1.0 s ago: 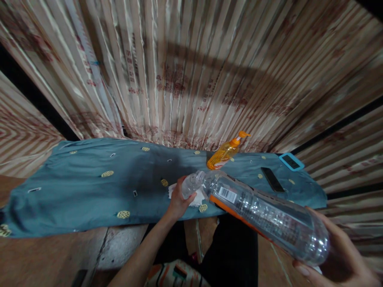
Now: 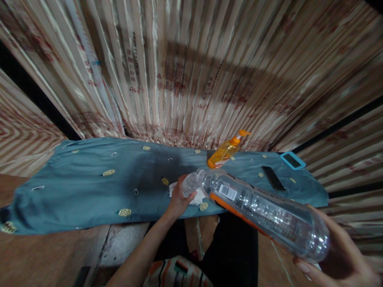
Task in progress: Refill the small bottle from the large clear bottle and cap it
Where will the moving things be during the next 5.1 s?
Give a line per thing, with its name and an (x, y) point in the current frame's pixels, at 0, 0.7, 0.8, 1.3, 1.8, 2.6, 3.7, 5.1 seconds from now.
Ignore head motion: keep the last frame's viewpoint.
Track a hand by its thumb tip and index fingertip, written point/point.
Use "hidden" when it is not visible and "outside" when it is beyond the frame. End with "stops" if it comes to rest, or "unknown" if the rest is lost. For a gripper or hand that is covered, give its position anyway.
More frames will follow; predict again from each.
right hand: (291, 248)/(309, 212) (291, 248)/(308, 212) (290, 248)/(307, 211) (290, 246)/(314, 210) (293, 248)/(314, 211) (292, 249)/(319, 212) (294, 254)/(321, 213) unknown

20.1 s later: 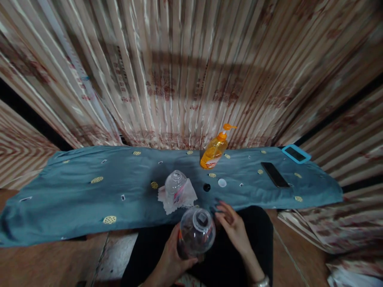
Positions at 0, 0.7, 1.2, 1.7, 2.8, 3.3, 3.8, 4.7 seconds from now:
large clear bottle with orange label: (195, 234) (195, 225) (174, 231) (147, 240) (139, 181) (134, 181) stops
black bottle cap: (206, 187) (219, 195) (219, 194) (201, 181) (178, 174) (178, 173) (178, 171) (177, 176)
right hand: (215, 213)/(215, 203) (212, 195)/(210, 190) (217, 195)/(214, 190) (198, 189)/(194, 176) (178, 182)/(176, 177) (176, 182)/(180, 174) (176, 182)/(177, 173) (175, 183)/(175, 175)

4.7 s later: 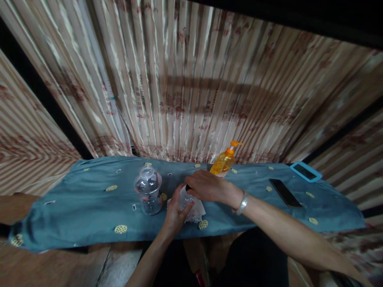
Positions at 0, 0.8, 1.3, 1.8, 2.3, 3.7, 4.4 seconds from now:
large clear bottle with orange label: (149, 191) (149, 191) (149, 191) (147, 195) (144, 202) (146, 219) (141, 216)
white bottle cap: (230, 199) (230, 199) (230, 199) (215, 209) (194, 224) (171, 210) (165, 206)
left hand: (192, 200)/(185, 185) (192, 200)/(185, 184) (188, 210)/(173, 188) (156, 211)/(128, 195) (155, 212)/(141, 201) (140, 226)/(136, 207) (138, 224)/(131, 206)
right hand: (186, 195)/(186, 186) (187, 195)/(186, 187) (219, 193)/(220, 185) (224, 203)/(225, 197) (192, 234)/(187, 217) (165, 223)/(172, 208) (163, 215)/(164, 201)

